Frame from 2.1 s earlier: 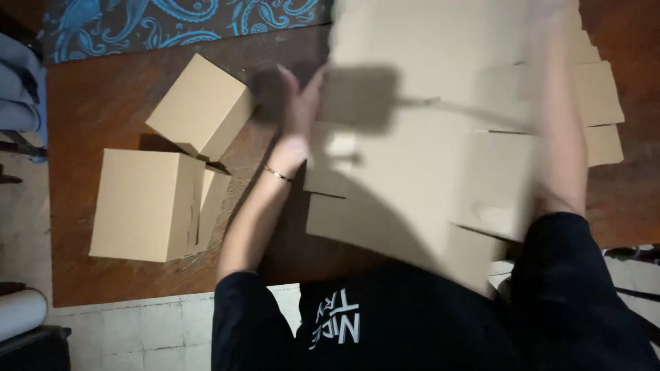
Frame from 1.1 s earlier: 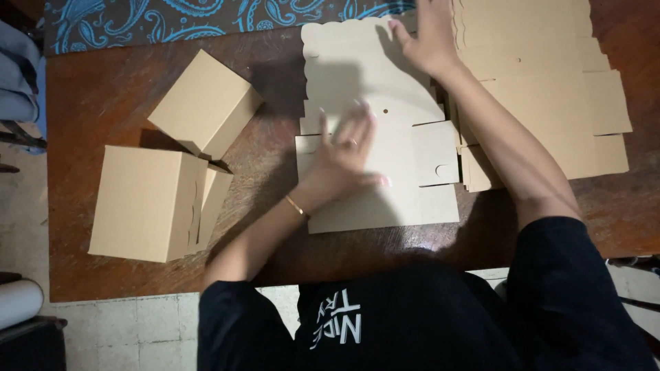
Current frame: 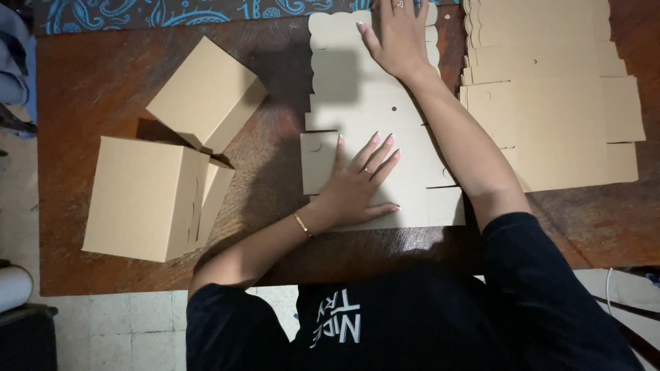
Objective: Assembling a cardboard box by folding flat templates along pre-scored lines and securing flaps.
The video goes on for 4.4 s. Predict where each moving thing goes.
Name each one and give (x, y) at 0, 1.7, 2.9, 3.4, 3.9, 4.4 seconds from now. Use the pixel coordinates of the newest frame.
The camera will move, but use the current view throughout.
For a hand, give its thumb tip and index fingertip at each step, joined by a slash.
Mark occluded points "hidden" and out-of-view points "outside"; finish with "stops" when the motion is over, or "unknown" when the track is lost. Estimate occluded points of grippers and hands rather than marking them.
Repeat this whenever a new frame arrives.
flat cardboard box template: (379, 120) (381, 122) (383, 121) (383, 122) (381, 132) (383, 140)
left hand: (401, 210)/(399, 154) (402, 209)/(400, 155) (404, 210)/(400, 153) (405, 213)/(402, 154) (402, 211)/(399, 154) (398, 206)/(382, 174)
right hand: (360, 23)/(378, 10) (359, 19)/(373, 17) (393, 57)/(413, 23) (390, 29)/(378, 17) (422, 114)/(400, 115) (372, 175)/(360, 111)

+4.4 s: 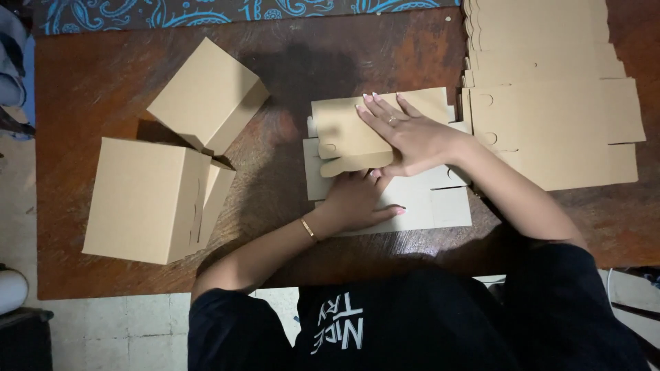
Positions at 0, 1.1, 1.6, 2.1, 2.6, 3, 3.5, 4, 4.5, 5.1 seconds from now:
flat cardboard box template: (386, 144) (384, 135) (379, 119) (381, 123) (378, 121) stops
left hand: (400, 210)/(384, 179) (405, 214)/(401, 157) (380, 172)/(391, 147) (335, 123)/(331, 95) (333, 123)/(330, 93) (334, 121)/(330, 92) (331, 124)/(330, 92) (332, 124)/(328, 90) (333, 123)/(332, 91) (319, 123)/(329, 109)
right hand: (375, 180)/(363, 116) (408, 133)/(406, 87) (411, 147)/(363, 101) (383, 251)/(342, 225) (372, 216)/(346, 198) (375, 191)/(356, 156) (381, 227)/(333, 216) (385, 234)/(336, 221) (380, 173)/(345, 159) (347, 190)/(337, 154)

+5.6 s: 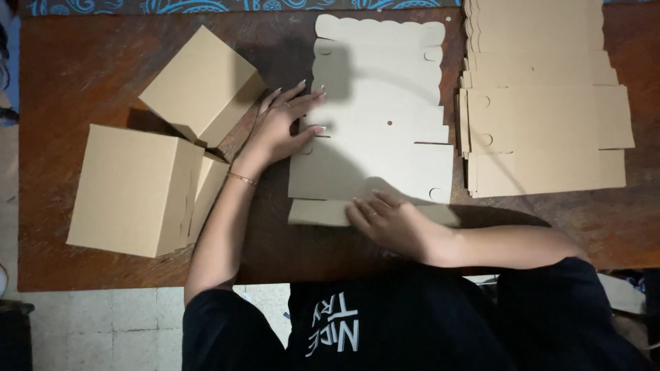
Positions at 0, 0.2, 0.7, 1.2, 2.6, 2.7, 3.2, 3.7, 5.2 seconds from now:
flat cardboard box template: (376, 128) (377, 129) (377, 104) (376, 106) (386, 111) (378, 111) (369, 115) (371, 115) (373, 143)
left hand: (322, 128)/(324, 101) (321, 126)/(327, 103) (300, 117)/(309, 103) (318, 116)/(299, 68) (273, 84)/(317, 101) (278, 79)/(313, 87) (335, 129)/(318, 79) (323, 114)/(305, 73) (322, 88)/(280, 60)
right hand: (364, 223)/(347, 212) (379, 207)/(360, 194) (376, 132)/(368, 93) (359, 141)/(367, 91) (385, 145)/(388, 151) (383, 162)/(377, 161) (349, 212)/(334, 148) (420, 87)/(446, 79) (443, 45)/(427, 39)

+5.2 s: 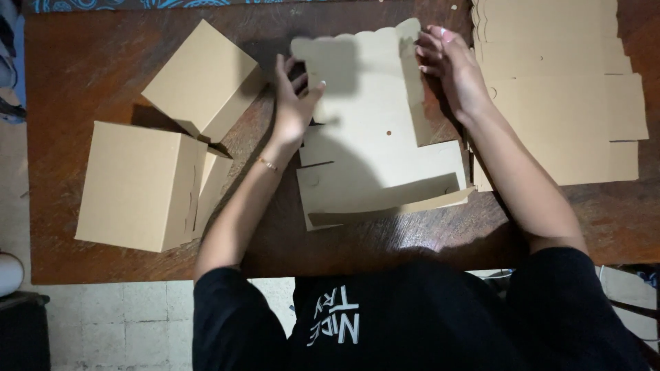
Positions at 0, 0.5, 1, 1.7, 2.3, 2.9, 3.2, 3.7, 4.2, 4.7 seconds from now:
left hand: (321, 81)/(279, 54) (328, 82)/(333, 40) (352, 83)/(332, 27) (357, 79)/(322, 22) (350, 79)/(316, 24) (320, 71)/(307, 24) (323, 69)/(303, 24) (367, 86)/(334, 41) (375, 104)/(346, 51) (373, 104)/(347, 53)
right hand: (443, 35)/(428, 29) (400, 75)/(400, 44) (415, 61)/(407, 37) (413, 62)/(408, 50) (418, 63)/(408, 46) (422, 69)/(408, 46) (401, 91)/(401, 47) (396, 95)/(403, 44) (397, 91)/(400, 49) (396, 91)/(389, 58)

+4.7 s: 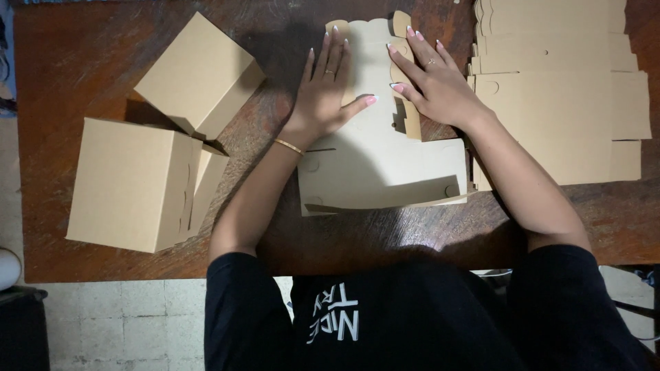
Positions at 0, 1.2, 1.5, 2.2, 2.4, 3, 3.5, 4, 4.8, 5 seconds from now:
left hand: (373, 98)/(347, 45) (354, 85)/(347, 42) (353, 86)/(347, 43) (355, 86)/(348, 42) (356, 85)/(350, 41) (355, 86)/(348, 41) (351, 79)/(349, 41) (342, 62)/(322, 42) (333, 88)/(340, 89) (336, 116)/(330, 83)
right hand: (397, 86)/(390, 51) (414, 90)/(398, 51) (423, 124)/(409, 66) (382, 119)/(405, 44) (378, 116)/(400, 40) (377, 114)/(395, 43) (377, 114)/(395, 45) (383, 108)/(404, 38) stops

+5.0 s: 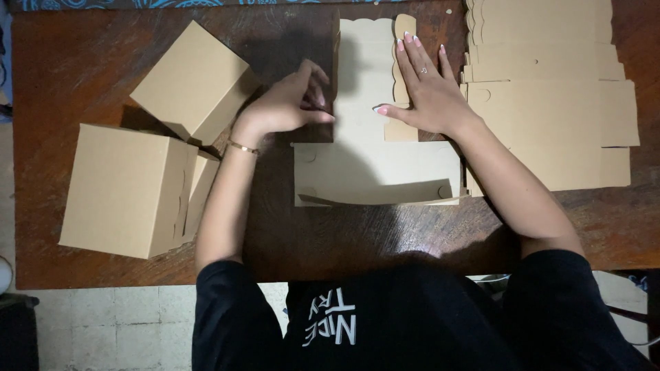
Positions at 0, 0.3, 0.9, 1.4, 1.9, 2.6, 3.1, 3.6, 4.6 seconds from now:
left hand: (332, 122)/(325, 89) (359, 109)/(321, 40) (372, 109)/(344, 44) (383, 104)/(349, 43) (381, 102)/(348, 41) (381, 100)/(347, 39) (380, 99)/(344, 40) (380, 99)/(345, 40) (378, 91)/(350, 36)
right hand: (379, 110)/(399, 44) (378, 111)/(397, 45) (373, 108)/(392, 45) (374, 103)/(393, 45) (372, 103)/(391, 43) (390, 113)/(403, 71) (423, 128)/(440, 130) (434, 143)/(425, 125) (380, 172)/(409, 109)

